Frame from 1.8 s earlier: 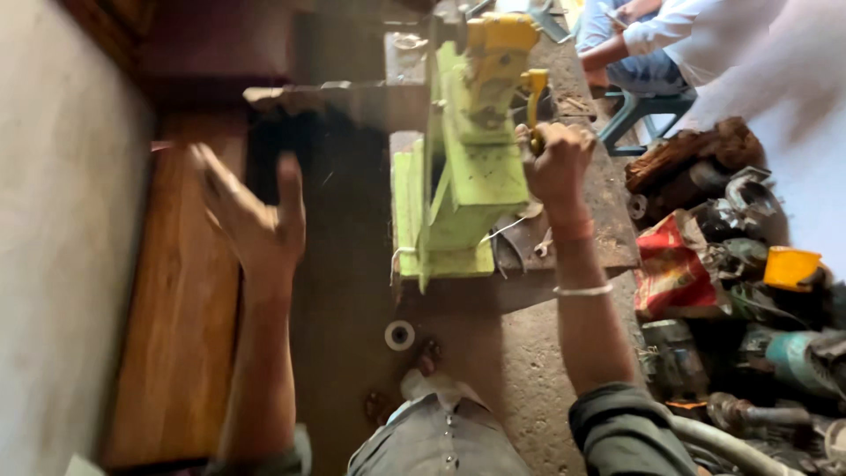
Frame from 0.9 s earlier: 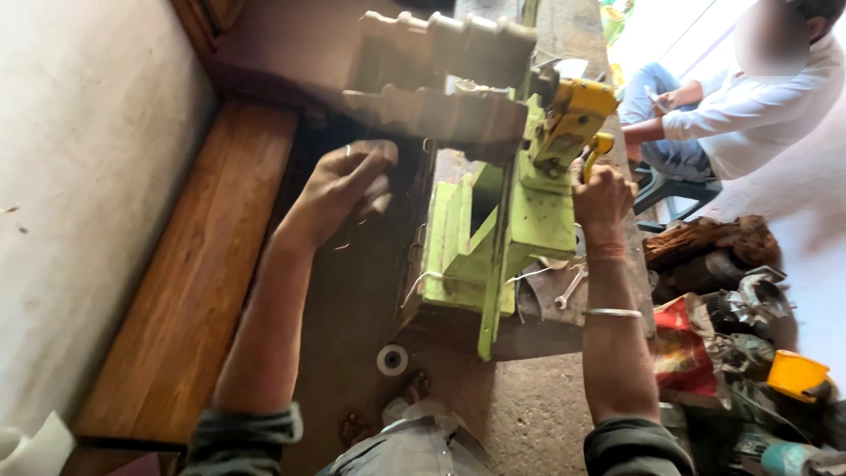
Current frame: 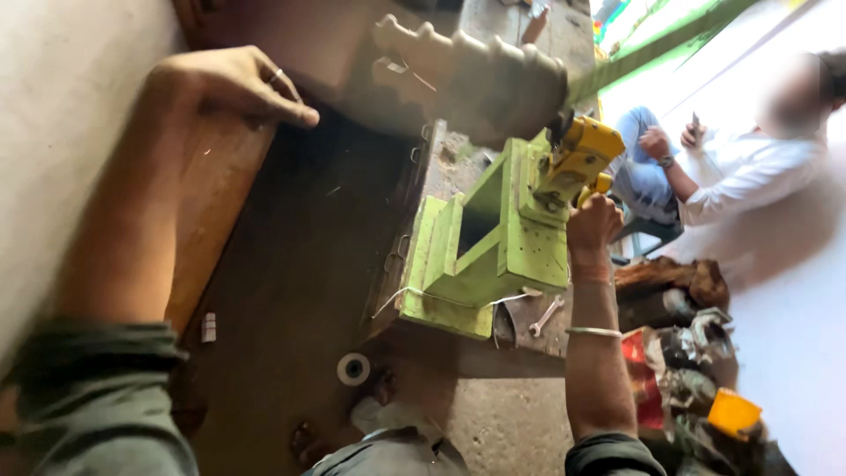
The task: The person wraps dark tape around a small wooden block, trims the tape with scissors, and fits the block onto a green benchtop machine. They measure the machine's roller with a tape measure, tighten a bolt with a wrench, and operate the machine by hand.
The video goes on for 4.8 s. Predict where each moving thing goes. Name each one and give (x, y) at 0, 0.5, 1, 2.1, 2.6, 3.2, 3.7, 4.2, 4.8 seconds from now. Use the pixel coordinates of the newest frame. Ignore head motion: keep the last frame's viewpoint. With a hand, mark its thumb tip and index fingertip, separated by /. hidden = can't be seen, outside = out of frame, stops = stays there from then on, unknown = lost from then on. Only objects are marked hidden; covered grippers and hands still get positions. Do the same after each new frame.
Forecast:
yellow crank handle: (596, 189) (589, 185) (586, 188) (587, 189) (590, 196) (609, 192) (635, 172) (630, 145) (603, 161)
stepped winding roller with green arm: (476, 82) (485, 62) (458, 91) (487, 78) (480, 84) (491, 44) (492, 83) (496, 71) (510, 42)
thin copper wire: (325, 116) (328, 49) (352, 168) (315, 327) (306, 373) (312, 338) (328, 301) (319, 316) (300, 384)
left hand: (310, 123)/(296, 119) (319, 59)/(312, 55) (335, 177)/(342, 173) (314, 322)/(333, 336) (304, 370)/(322, 388) (311, 338)/(327, 358) (326, 304)/(341, 325) (320, 317)/(333, 339) (300, 387)/(316, 404)
right hand: (567, 187)/(585, 198) (571, 182)/(584, 181) (569, 181)/(572, 195) (569, 198)/(570, 200) (567, 214)/(578, 221) (645, 186)/(633, 206) (720, 132)/(687, 156) (690, 60)/(693, 80) (586, 106)/(596, 121)

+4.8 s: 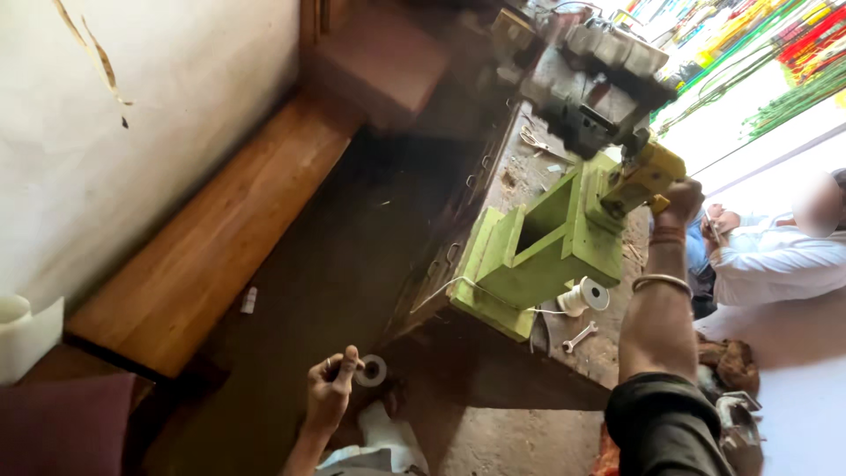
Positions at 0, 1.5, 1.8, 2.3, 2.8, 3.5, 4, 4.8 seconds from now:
yellow crank handle: (660, 202) (682, 190) (663, 201) (656, 215) (696, 198) (656, 210) (684, 212) (653, 208)
stepped winding roller with green arm: (592, 90) (594, 88) (591, 87) (592, 89) (589, 104) (583, 110) (577, 101) (591, 103)
thin copper wire: (356, 344) (378, 305) (365, 329) (364, 337) (381, 304) (360, 347) (386, 308) (389, 311)
left hand: (356, 345)/(364, 366) (379, 306)/(387, 324) (368, 329)/(376, 349) (363, 340)/(373, 359) (382, 306)/(392, 321) (361, 346)/(372, 361) (386, 311)/(396, 326) (391, 310)/(401, 324)
right hand: (651, 152)/(658, 167) (786, 108)/(771, 120) (662, 143)/(666, 147) (671, 212)/(658, 228) (829, 138)/(805, 155) (654, 187)/(639, 200) (757, 187)/(743, 204) (656, 190)/(643, 199)

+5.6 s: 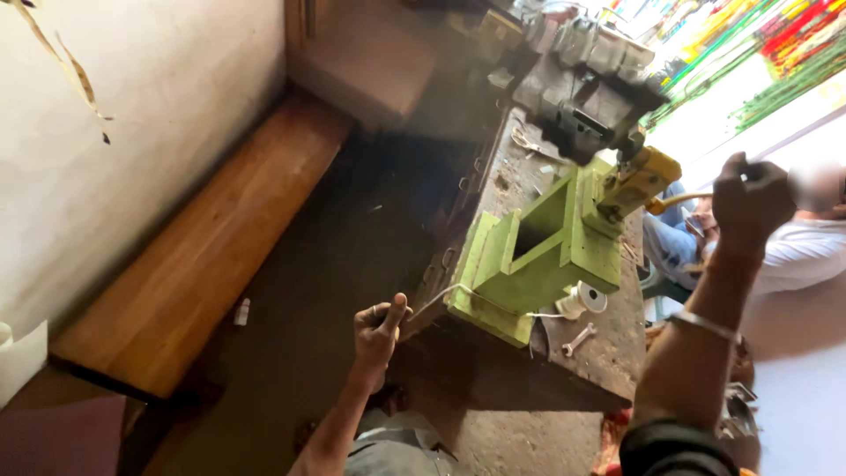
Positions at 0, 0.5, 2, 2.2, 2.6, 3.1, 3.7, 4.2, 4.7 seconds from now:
yellow crank handle: (685, 198) (660, 201) (625, 224) (624, 224) (625, 220) (635, 214) (638, 211) (640, 229) (644, 218)
stepped winding roller with green arm: (584, 90) (557, 121) (523, 126) (525, 123) (535, 112) (532, 118) (538, 123) (556, 106) (558, 110)
thin copper wire: (403, 291) (404, 285) (404, 283) (405, 284) (393, 299) (404, 332) (430, 330) (382, 344) (392, 312)
left hand: (404, 296)/(412, 314) (403, 288)/(410, 309) (407, 285)/(409, 305) (407, 287)/(408, 307) (397, 299)/(398, 319) (411, 328)/(406, 350) (437, 324)/(433, 344) (388, 339)/(393, 356) (395, 312)/(402, 327)
right hand: (742, 166)/(735, 175) (659, 155)/(668, 161) (633, 230)/(619, 239) (628, 237)/(618, 242) (627, 228)/(615, 243) (634, 217)/(610, 237) (637, 214)/(614, 232) (631, 221)/(622, 239) (684, 218)/(664, 248)

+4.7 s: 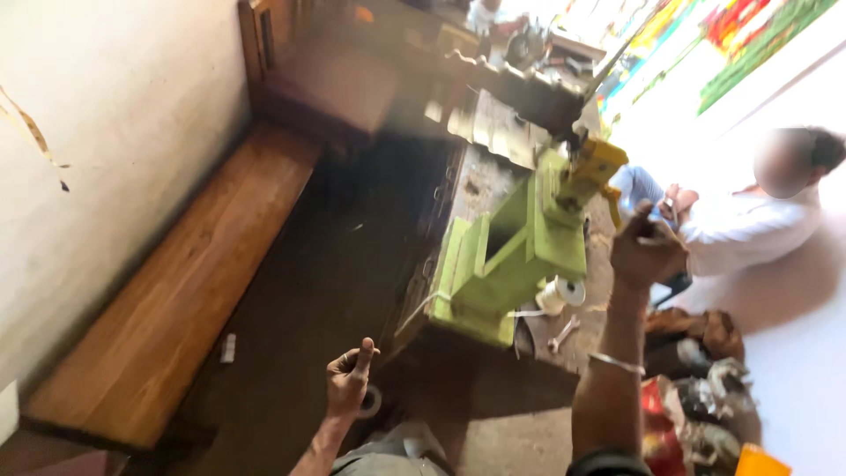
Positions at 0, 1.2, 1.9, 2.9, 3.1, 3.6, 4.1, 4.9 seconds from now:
yellow crank handle: (613, 206) (631, 181) (604, 194) (643, 186) (635, 176) (610, 195) (613, 201) (610, 192)
stepped winding roller with green arm: (513, 108) (520, 110) (514, 99) (533, 100) (533, 97) (510, 117) (522, 88) (516, 89)
thin copper wire: (370, 335) (378, 324) (353, 396) (390, 313) (385, 319) (360, 378) (362, 358) (370, 359)
left hand: (373, 334)/(383, 349) (378, 322)/(389, 333) (354, 396)/(366, 405) (390, 316)/(400, 326) (386, 319)/(396, 327) (360, 377)/(371, 384) (364, 358)/(375, 366) (370, 357)/(382, 365)
right hand: (652, 202)/(637, 235) (706, 97)/(686, 118) (599, 163)/(603, 175) (748, 134)/(728, 155) (724, 91)/(702, 119) (606, 157)/(601, 184) (652, 195)/(651, 212) (614, 139)/(612, 155)

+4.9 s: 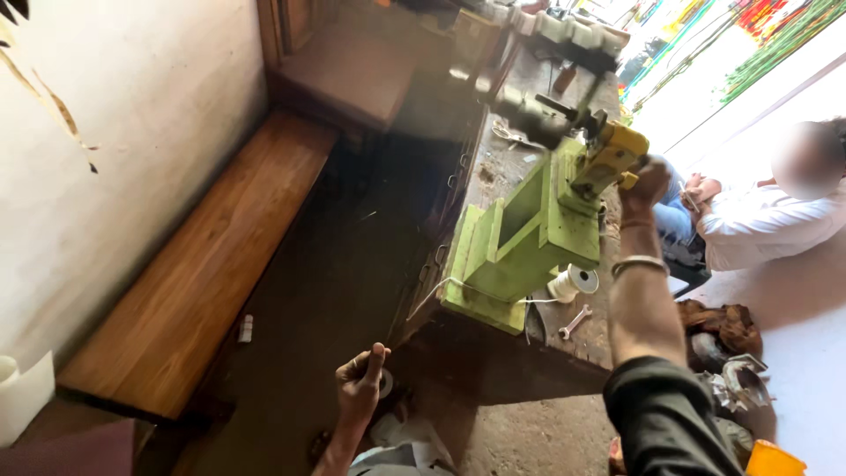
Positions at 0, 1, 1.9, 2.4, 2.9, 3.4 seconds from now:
yellow crank handle: (629, 180) (645, 167) (658, 188) (634, 182) (633, 196) (650, 165)
stepped winding roller with green arm: (535, 73) (542, 81) (528, 94) (543, 99) (537, 76) (547, 88)
thin copper wire: (383, 340) (391, 317) (386, 320) (386, 333) (384, 336) (389, 322)
left hand: (383, 338)/(394, 347) (392, 316)/(401, 331) (387, 322)/(396, 334) (386, 333)/(396, 345) (383, 339)/(392, 350) (390, 325)/(399, 337)
right hand: (635, 124)/(633, 141) (719, 76)/(698, 97) (736, 145)/(715, 170) (652, 106)/(645, 123) (662, 197)/(656, 206) (723, 76)/(706, 87)

